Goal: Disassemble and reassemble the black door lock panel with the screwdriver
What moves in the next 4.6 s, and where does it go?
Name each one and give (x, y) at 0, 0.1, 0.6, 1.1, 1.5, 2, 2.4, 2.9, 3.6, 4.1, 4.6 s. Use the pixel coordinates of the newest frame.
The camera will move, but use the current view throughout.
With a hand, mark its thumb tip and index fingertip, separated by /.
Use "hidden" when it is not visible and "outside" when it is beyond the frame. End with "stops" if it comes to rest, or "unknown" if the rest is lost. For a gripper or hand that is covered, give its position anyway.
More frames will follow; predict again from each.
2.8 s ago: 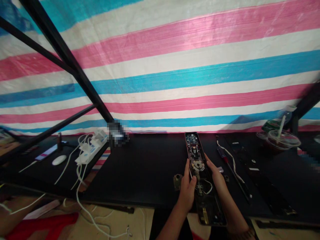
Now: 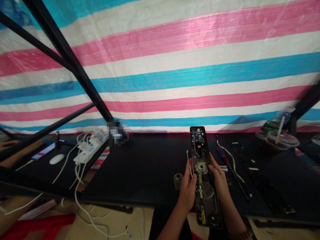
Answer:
left hand: (195, 174)/(190, 159) (196, 174)/(190, 159) (204, 183)/(204, 168) (207, 193)/(198, 173) (205, 192)/(196, 173) (208, 194)/(196, 174) (211, 197)/(197, 175) (211, 198)/(198, 176) (208, 193)/(197, 175) stops
right hand: (209, 164)/(208, 154) (209, 164)/(208, 154) (207, 164)/(210, 150) (206, 146)/(200, 143) (193, 139)/(189, 139) (192, 141)/(190, 143) (192, 142)/(191, 143) (194, 143)/(190, 142) (200, 150)/(198, 151) (195, 154)/(193, 156) (195, 154)/(193, 156)

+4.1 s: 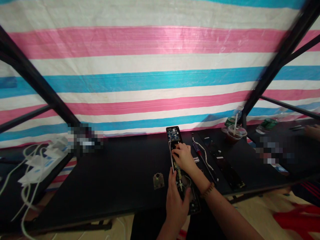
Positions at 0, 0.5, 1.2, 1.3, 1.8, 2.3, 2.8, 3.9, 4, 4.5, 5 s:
small metal cover plate: (158, 181) (158, 181) (158, 181) (158, 181) (158, 181) (158, 181) (158, 181) (158, 180) (159, 180) (160, 180) (179, 164)
left hand: (184, 187)/(175, 172) (185, 187)/(175, 172) (185, 186)/(175, 172) (185, 187)/(175, 172) (185, 187)/(175, 172) (186, 188)/(176, 172) (186, 189)/(176, 173) (161, 181)/(159, 174) (159, 179)/(157, 173) (160, 177)/(159, 173) (177, 162)/(177, 158)
right hand: (173, 153)/(172, 155) (173, 153)/(172, 155) (174, 153)/(172, 155) (173, 153)/(172, 155) (174, 153)/(172, 155) (175, 154)/(173, 155) (175, 154)/(173, 155) (202, 161)/(198, 160) (203, 166)/(199, 163) (195, 165)/(190, 160) (183, 166)/(177, 158)

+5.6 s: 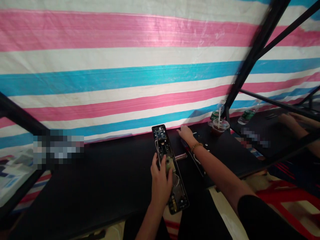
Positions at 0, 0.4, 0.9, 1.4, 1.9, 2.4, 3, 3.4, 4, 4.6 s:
left hand: (169, 167)/(166, 157) (170, 185)/(163, 171) (174, 186)/(161, 172) (174, 186)/(162, 173) (176, 188)/(162, 172) (176, 188)/(162, 172) stops
right hand: (177, 130)/(179, 128) (170, 132)/(169, 132) (166, 139)/(166, 141) stops

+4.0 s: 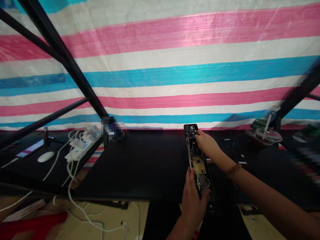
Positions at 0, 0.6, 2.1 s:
left hand: (205, 190)/(192, 169) (204, 191)/(193, 169) (243, 175)/(235, 170)
right hand: (197, 139)/(196, 141) (197, 139)/(195, 140) (264, 194)/(260, 189)

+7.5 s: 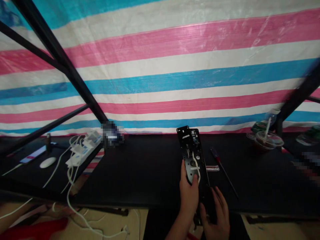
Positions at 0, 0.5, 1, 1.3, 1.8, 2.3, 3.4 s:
left hand: (195, 174)/(183, 161) (194, 171)/(183, 159) (198, 174)/(188, 161) (199, 176)/(190, 163) (197, 175)/(185, 163) (196, 176)/(188, 165) (196, 179)/(189, 167)
right hand: (203, 204)/(213, 190) (199, 210)/(209, 192) (205, 213)/(212, 196) (207, 220)/(205, 205) (215, 223)/(209, 218) (210, 218)/(205, 218) (210, 226)/(205, 221)

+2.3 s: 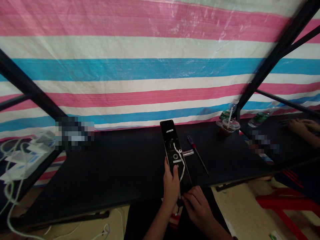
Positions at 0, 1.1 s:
right hand: (186, 198)/(182, 199) (186, 205)/(182, 202)

